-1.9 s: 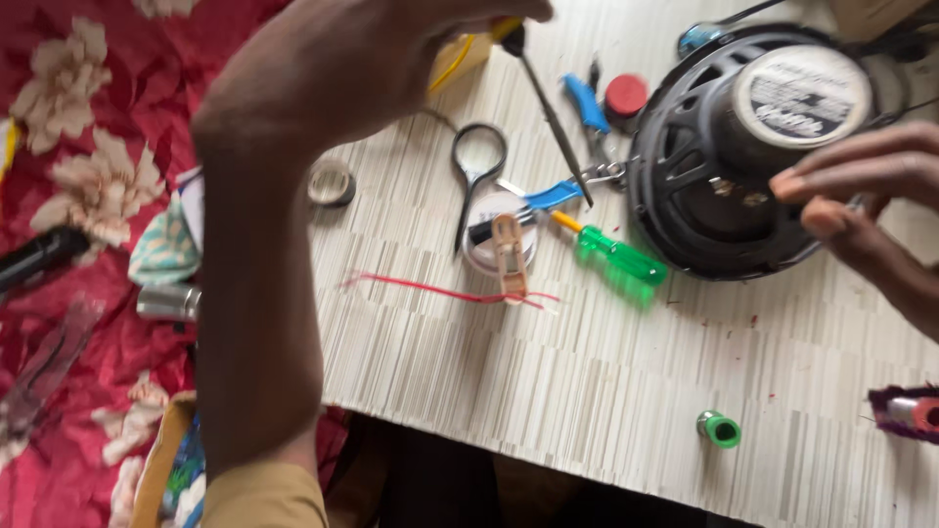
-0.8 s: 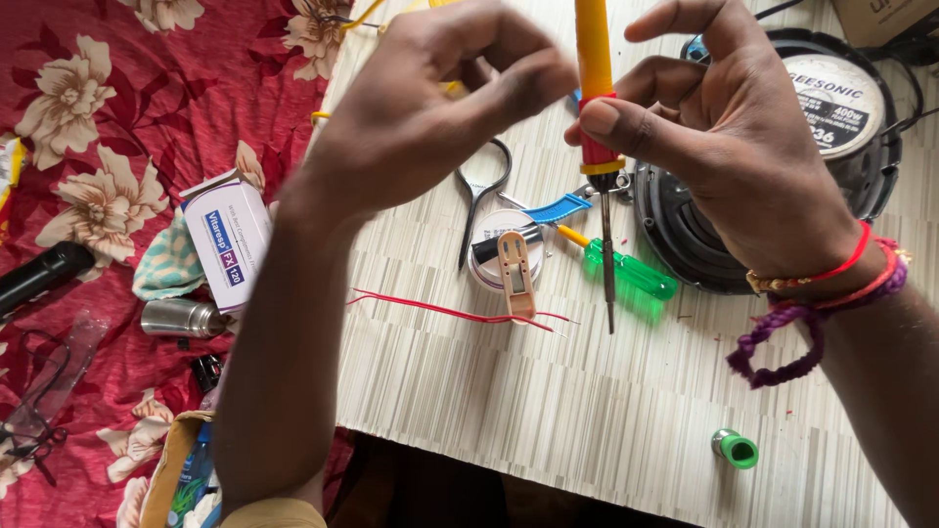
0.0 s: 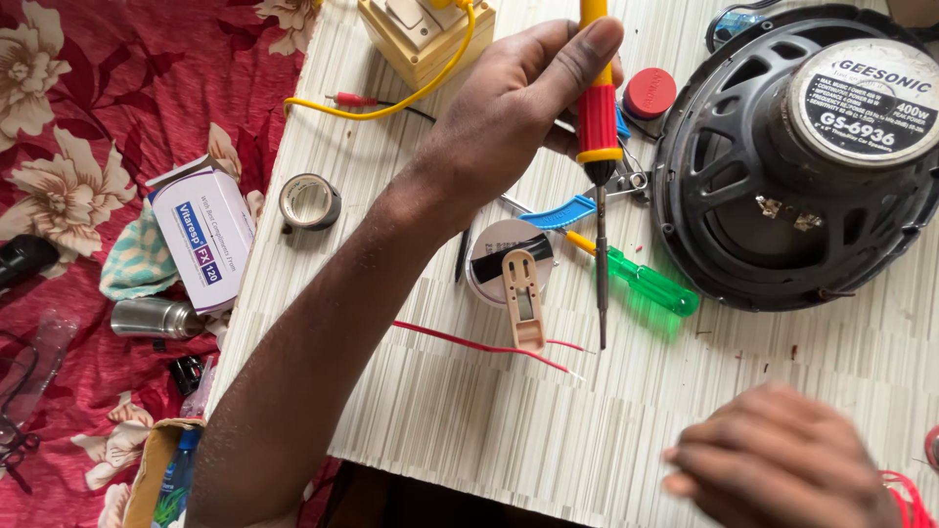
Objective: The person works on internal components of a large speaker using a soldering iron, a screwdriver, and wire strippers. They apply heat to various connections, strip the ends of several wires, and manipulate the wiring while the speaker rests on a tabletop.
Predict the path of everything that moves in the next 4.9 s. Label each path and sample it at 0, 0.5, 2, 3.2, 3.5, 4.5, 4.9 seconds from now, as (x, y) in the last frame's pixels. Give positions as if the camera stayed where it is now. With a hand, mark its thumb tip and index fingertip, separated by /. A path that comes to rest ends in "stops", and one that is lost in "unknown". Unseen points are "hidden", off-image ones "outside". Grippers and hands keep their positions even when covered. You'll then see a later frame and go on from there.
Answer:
yellow and red soldering iron: (597, 129) (597, 139) (600, 146) (597, 146) (602, 149) (599, 134) (554, 65)
left hand: (606, 25)/(612, 84) (607, 49)/(611, 103) (609, 48)/(625, 100) (601, 51)/(625, 90) (601, 61)/(625, 100) (592, 40)/(625, 78) outside/(546, 7)
right hand: (681, 452)/(700, 427) (660, 486)/(626, 459) (636, 466)/(617, 420) (642, 468)/(619, 419) (640, 467)/(617, 419) (642, 465)/(620, 418) (639, 466)/(624, 428)

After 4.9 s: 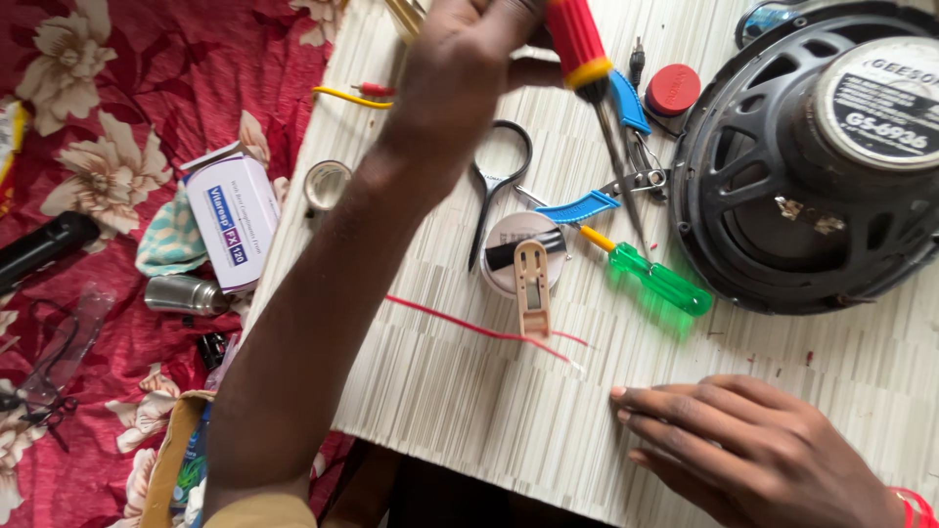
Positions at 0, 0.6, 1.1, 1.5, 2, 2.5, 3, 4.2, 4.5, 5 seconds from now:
yellow and red soldering iron: (581, 51) (312, 171) (468, 490) (383, 377) (532, 186) (520, 167) (514, 169) (893, 88) outside (930, 158)
thin red twin wire: (467, 324) (467, 324) (467, 324) (467, 324) (467, 324) (482, 303) (529, 394) (859, 239) (826, 210) (930, 186)
left hand: outside (240, 219)/(248, 161) (435, 504)/(435, 458) (354, 445)/(360, 398) (555, 270)/(528, 231) (548, 241)/(521, 202) (548, 249)/(518, 220) (851, 224)/(791, 167) (830, 156)/(749, 108) (899, 278)/(854, 218)
right hand: (649, 454)/(635, 417) outside/(640, 496) outside (518, 525)/(485, 521) (468, 435)/(462, 370) (487, 331)/(473, 280) (530, 414)/(507, 386) (862, 315)/(871, 270) (844, 331)/(823, 279) (850, 322)/(842, 278)

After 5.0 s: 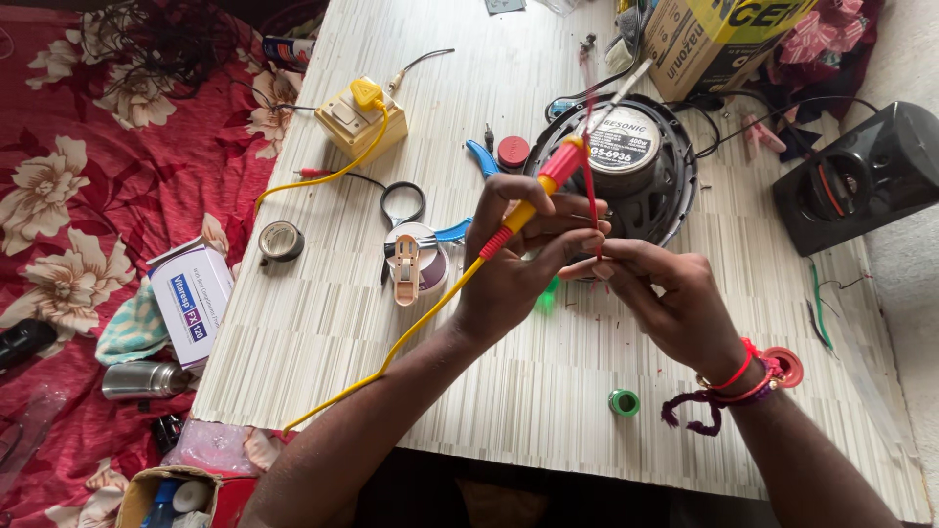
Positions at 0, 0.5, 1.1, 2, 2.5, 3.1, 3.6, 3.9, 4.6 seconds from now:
yellow and red soldering iron: (562, 164) (566, 165) (589, 189) (345, 263) (314, 285) (363, 52) (483, 110) (404, 186) (402, 395)
thin red twin wire: (590, 183) (571, 176) (571, 208) (512, 308) (509, 314) (618, 255) (529, 282) (557, 306) (593, 333)
large black Geesonic speaker: (616, 176) (616, 176) (616, 176) (616, 176) (616, 176) (604, 186) (609, 184) (608, 184) (593, 190)
left hand: (584, 230)/(541, 199) (574, 229)/(530, 204) (576, 255)/(531, 224) (321, 351)/(343, 304) (302, 355)/(318, 322) (382, 140)/(369, 113) (487, 202)/(472, 146) (380, 263)/(400, 231) (400, 446)/(397, 442)
right hand: (601, 275)/(589, 249) (602, 283)/(594, 280) (600, 318)/(593, 322) (563, 334)/(552, 325) (576, 298)/(572, 287) (632, 236)/(630, 230) (601, 277)/(598, 261) (615, 308)/(618, 294) (476, 438)/(473, 406)

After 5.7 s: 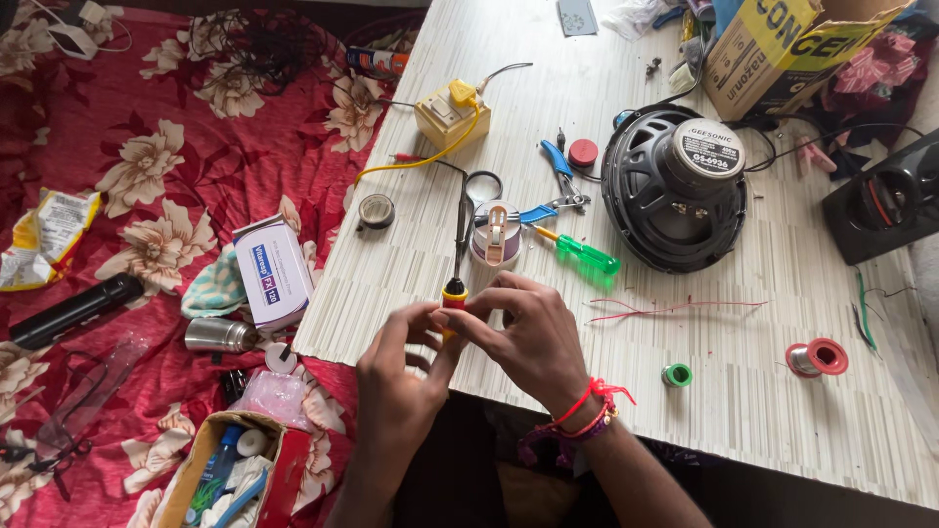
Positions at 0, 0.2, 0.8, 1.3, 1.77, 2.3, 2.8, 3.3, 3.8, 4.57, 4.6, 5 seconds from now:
yellow and red soldering iron: (453, 304) (440, 283) (425, 282) stops
large black Geesonic speaker: (675, 186) (675, 186) (675, 186) (675, 186) (675, 186) (675, 186) (712, 160) (719, 132) (738, 125) stops
short black wire with beige connector: (502, 70) (502, 70) (502, 70) (513, 68) (516, 95) (704, 233) (716, 246) (712, 183) (739, 193) (732, 198) (741, 190) (770, 186)
blue-handled wire strippers: (558, 192) (558, 192) (558, 192) (558, 192) (558, 192) (558, 192) (558, 192) (558, 192) (558, 192) (558, 192) (558, 192) (586, 150)
left hand: (461, 335)/(443, 310) (454, 298)/(434, 282) (435, 302)/(406, 289) (457, 307)/(395, 260) (456, 309)/(422, 274) (626, 259)/(617, 229) (674, 236)/(667, 182) (683, 213)/(671, 157) (715, 227)/(705, 222) (644, 202)/(650, 188) (625, 202)/(624, 178) (572, 192)/(570, 179)
right hand: (444, 317)/(464, 310) (461, 308)/(476, 304) (563, 224)/(576, 221) (538, 89)/(530, 78) (525, 76)/(523, 78) (711, 199)/(705, 188) (727, 224)/(722, 220) (733, 193)/(735, 188) (762, 181)/(768, 175) (795, 196)/(769, 180) (806, 191)/(781, 175) (813, 184)/(794, 152)

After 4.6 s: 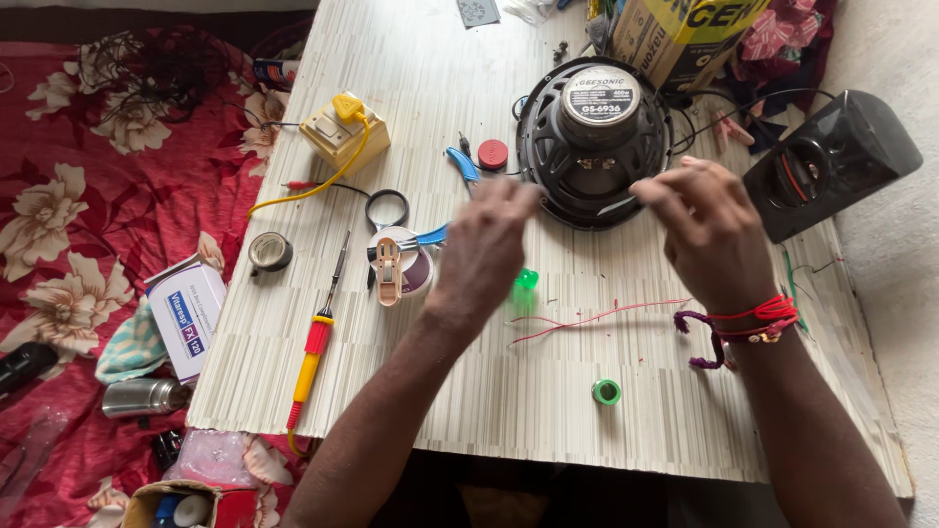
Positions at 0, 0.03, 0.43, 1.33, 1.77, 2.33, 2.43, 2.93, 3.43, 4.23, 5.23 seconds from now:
short black wire with beige connector: (622, 202) (630, 193) (663, 184) (629, 196) (621, 192) (630, 193) (632, 210) (630, 220) (624, 206) stops
blue-handled wire strippers: (461, 191) (461, 191) (470, 169) (611, 246) (552, 204) (586, 219) (588, 216) (595, 216) stops
left hand: (529, 221)/(533, 205) (512, 222)/(507, 197) (462, 216)/(458, 203) (627, 262)/(641, 200) (559, 207)/(557, 197) (588, 229)/(577, 197) (589, 229)/(577, 194) (582, 237)/(581, 192) (578, 238)/(581, 184) (574, 244)/(588, 186) (590, 236)/(590, 196)
right hand: (673, 200)/(641, 187) (682, 193)/(652, 180) (685, 186)/(658, 157) (637, 199)/(620, 195) (638, 190)/(621, 181) (639, 206)/(631, 195) (642, 208)/(635, 200) (640, 213)/(633, 201) (635, 217)/(631, 198) (637, 215)/(635, 204) (638, 217)/(637, 204)

